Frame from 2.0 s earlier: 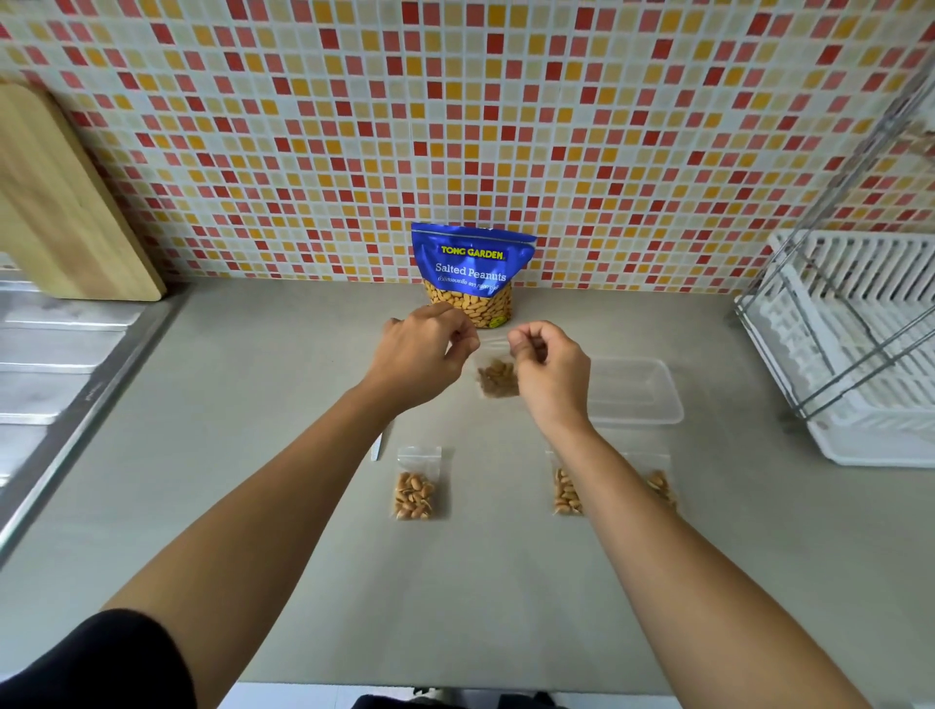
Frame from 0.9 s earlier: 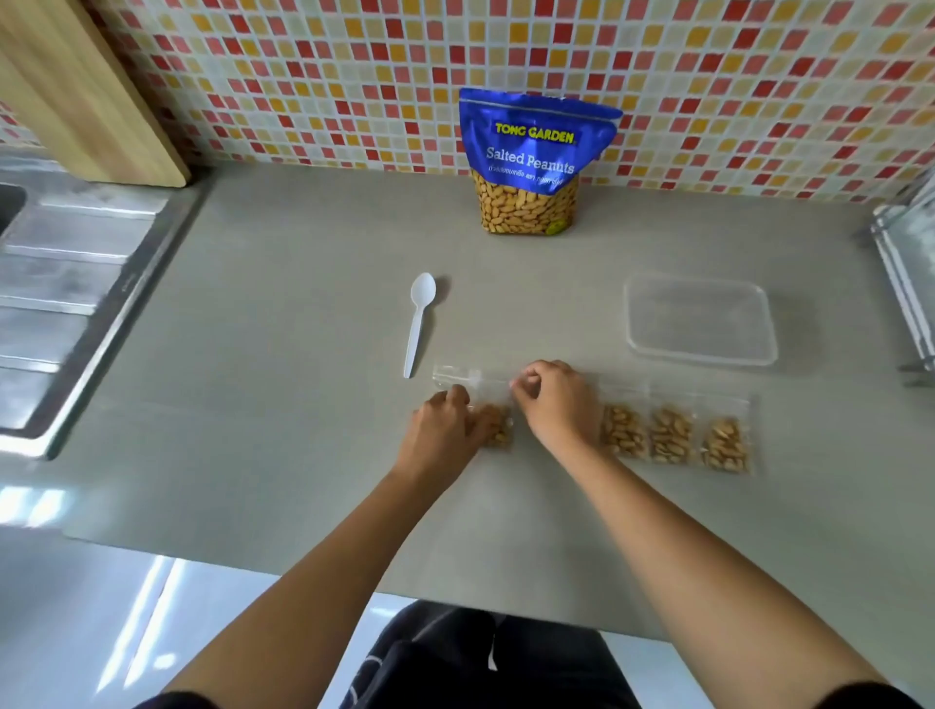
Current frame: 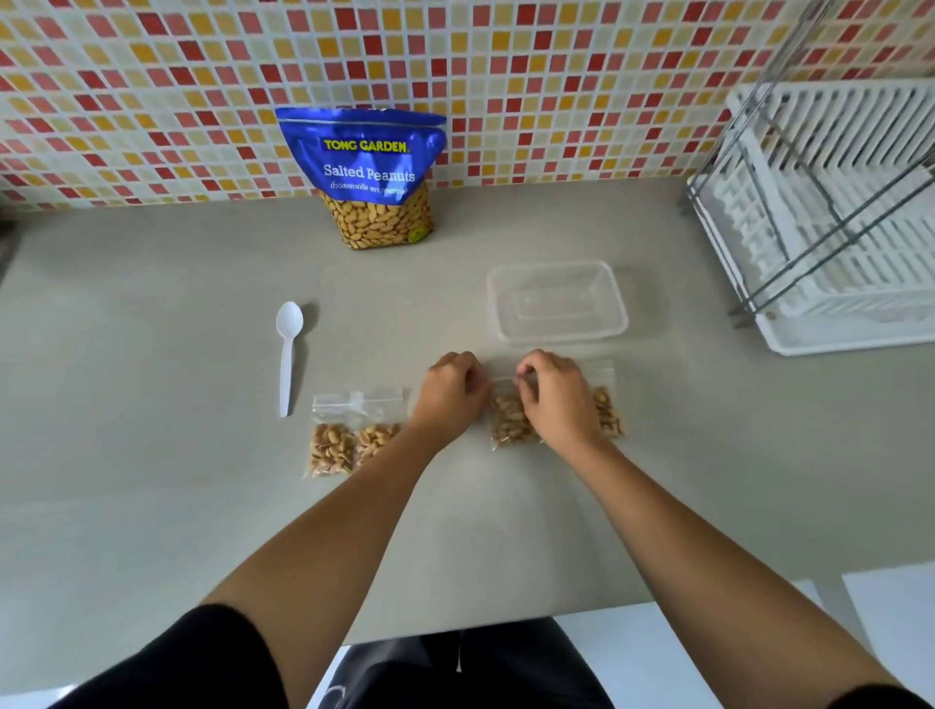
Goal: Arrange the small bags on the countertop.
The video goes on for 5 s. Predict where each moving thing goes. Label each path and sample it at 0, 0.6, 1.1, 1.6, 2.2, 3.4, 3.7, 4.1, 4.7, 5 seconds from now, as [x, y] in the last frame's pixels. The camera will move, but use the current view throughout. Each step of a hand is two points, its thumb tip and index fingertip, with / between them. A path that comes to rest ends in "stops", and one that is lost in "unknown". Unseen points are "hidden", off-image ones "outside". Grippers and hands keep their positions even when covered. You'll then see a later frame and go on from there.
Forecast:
small zip bag of peanuts: [510, 412] [445, 384] [434, 367] [424, 384] [417, 433] stops
small zip bag of peanuts: [552, 406] [552, 406] [552, 406] [552, 406] [543, 411] [455, 381] [447, 389] [458, 386] [462, 422] [457, 421]
left hand: [482, 380]/[478, 380] [435, 348]/[437, 350] [400, 327]/[397, 330] [416, 400]/[408, 384] [413, 432]/[386, 419] [439, 344]/[433, 339] [438, 343]/[436, 347] [428, 349]/[427, 354] [456, 430]/[436, 395] [447, 429]/[427, 402]
right hand: [518, 378]/[522, 373] [452, 342]/[451, 345] [446, 318]/[445, 327] [448, 339]/[444, 349] [558, 385]/[576, 375] [466, 336]/[460, 335] [452, 337]/[446, 338] [472, 335]/[466, 341] [477, 378]/[471, 384] [474, 380]/[477, 383]

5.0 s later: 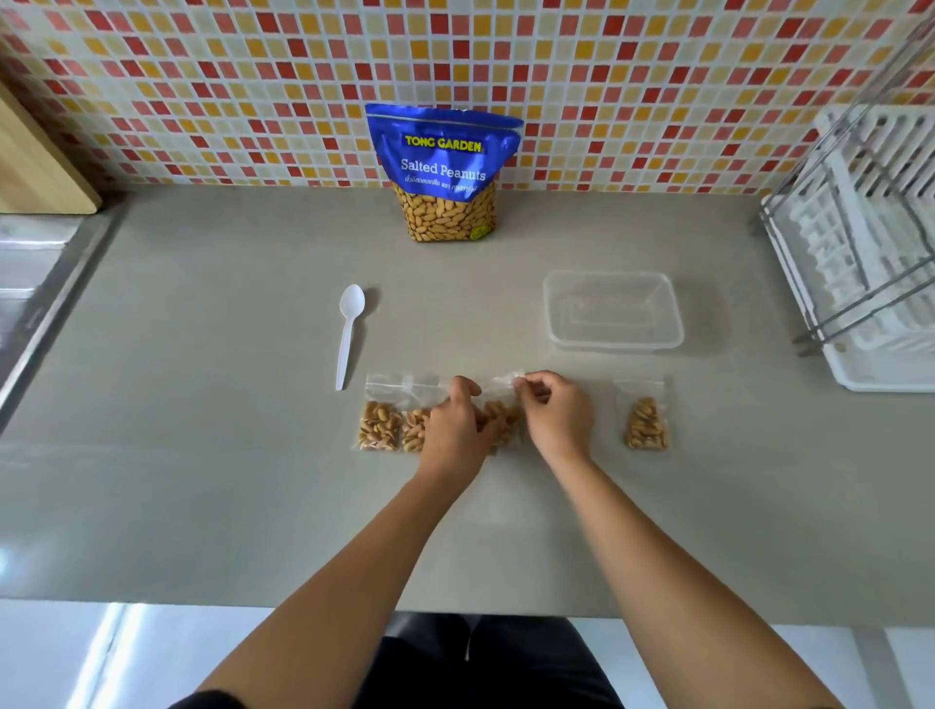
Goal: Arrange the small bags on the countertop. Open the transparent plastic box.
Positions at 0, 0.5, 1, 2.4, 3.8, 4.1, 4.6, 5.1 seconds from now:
small zip bag of peanuts: [644, 415] [648, 415] [652, 415] [536, 360] [542, 423] stops
transparent plastic box: [612, 313] [612, 313] [612, 313] [612, 313] [612, 313] [611, 311] [567, 305] [469, 314]
transparent plastic lid: [614, 308] [614, 308] [614, 308] [614, 308] [614, 308] [611, 308] [566, 302] [470, 312]
left hand: [491, 421]/[475, 393] [558, 400]/[546, 377] [622, 388]/[607, 376] [510, 314]/[510, 318] [529, 409]/[511, 411] [544, 323]/[522, 318] [501, 315]/[490, 298] [410, 319]/[404, 306]
right hand: [522, 377]/[524, 380] [636, 377]/[640, 365] [661, 391]/[662, 394] [549, 311]/[544, 316] [562, 381]/[570, 380] [667, 315]/[680, 305] [617, 321]/[620, 304] [520, 330]/[535, 310]

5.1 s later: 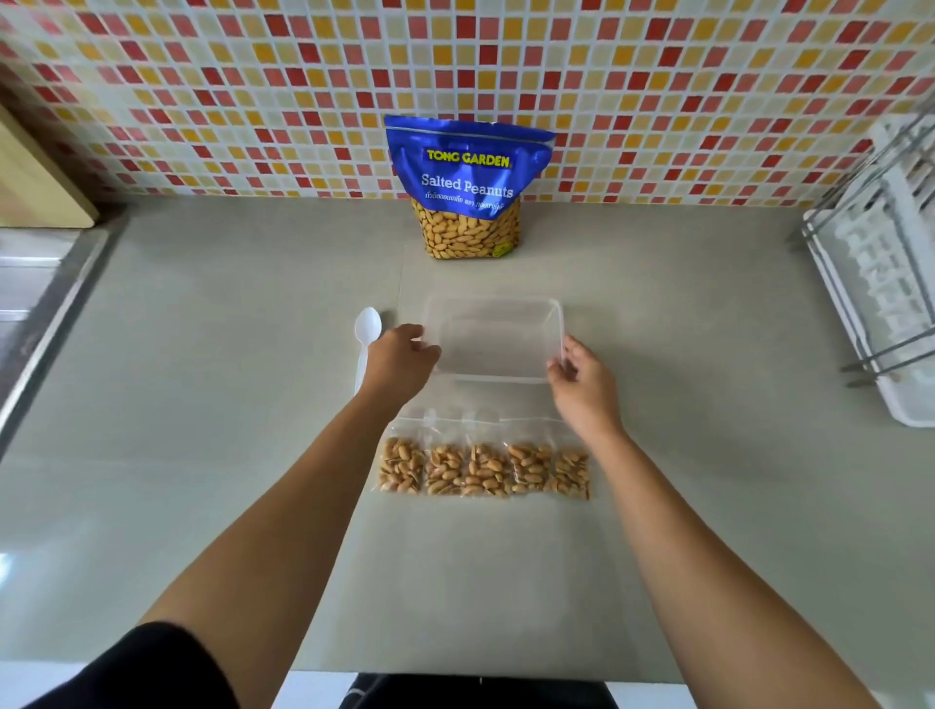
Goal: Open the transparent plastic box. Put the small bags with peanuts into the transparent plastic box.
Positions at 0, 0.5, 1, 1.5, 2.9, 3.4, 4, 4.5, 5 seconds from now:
small zip bag of peanuts: [402, 455] [402, 455] [402, 455] [402, 455] [402, 455] [402, 455] [406, 459] [399, 454] [460, 354]
small zip bag of peanuts: [529, 456] [529, 456] [529, 456] [529, 456] [529, 456] [529, 456] [528, 457] [540, 441] [505, 350]
small zip bag of peanuts: [571, 462] [571, 462] [571, 462] [571, 462] [512, 355] [513, 356] [517, 363] stops
transparent plastic lid: [494, 338] [496, 289] [629, 287] [618, 342] stops
left hand: [431, 348]/[424, 332] [422, 293]/[417, 280] [435, 298]/[412, 294] [409, 353]/[412, 347] [406, 358]/[413, 360] [415, 355]/[415, 364] [402, 444]/[395, 423] [400, 428]/[399, 409] [441, 339]/[443, 323]
right hand: [550, 360]/[563, 337] [569, 311]/[586, 293] [661, 327]/[706, 310] [639, 373]/[690, 378] [509, 333]/[521, 319] [522, 349]/[522, 335] [523, 470]/[534, 434] [552, 456]/[548, 421] [515, 357]/[516, 326]

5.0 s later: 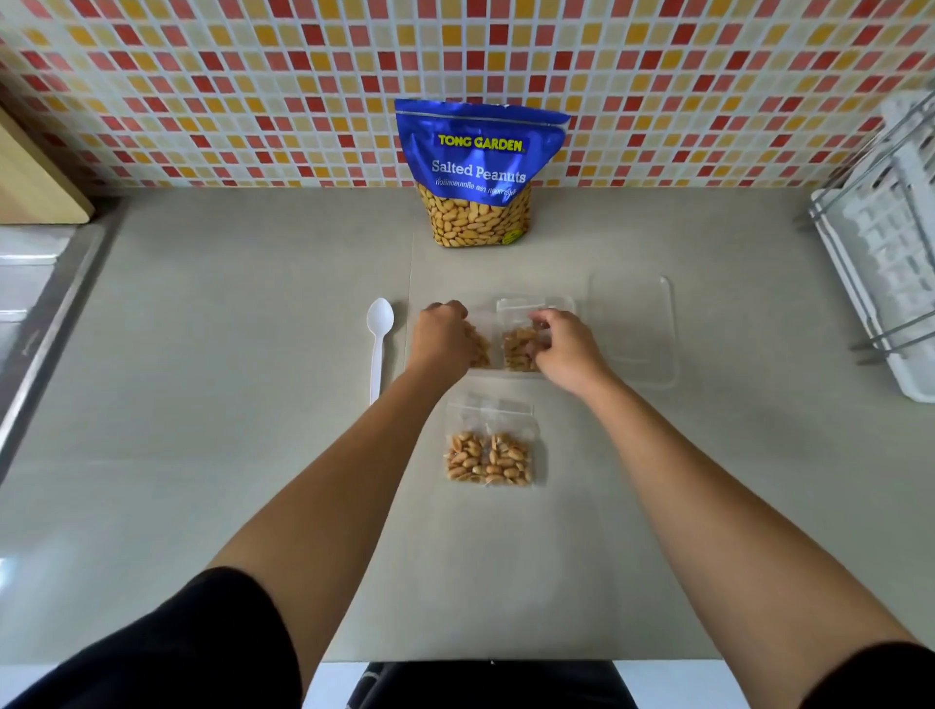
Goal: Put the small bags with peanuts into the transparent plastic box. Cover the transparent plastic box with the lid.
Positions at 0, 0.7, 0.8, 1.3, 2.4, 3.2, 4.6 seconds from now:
small zip bag of peanuts: [466, 446] [471, 454] [470, 449] [472, 459] [492, 346] hidden hidden
small zip bag of peanuts: [510, 447] [504, 449] [501, 452] [511, 459] [523, 344] hidden hidden
transparent plastic lid: [633, 329] [633, 329] [633, 329] [633, 329] [633, 329] [659, 322] [511, 331]
left hand: [458, 329]/[457, 312] [468, 431]/[457, 405] [471, 449]/[460, 417] [462, 461]/[461, 434] [472, 343]/[476, 324] [595, 292]/[583, 253] [431, 332]/[441, 333]
right hand: [531, 344]/[530, 313] [518, 444]/[533, 421] [515, 456]/[528, 432] [529, 463]/[517, 430] [540, 335]/[543, 318] [666, 368]/[690, 349] [569, 337]/[563, 313]

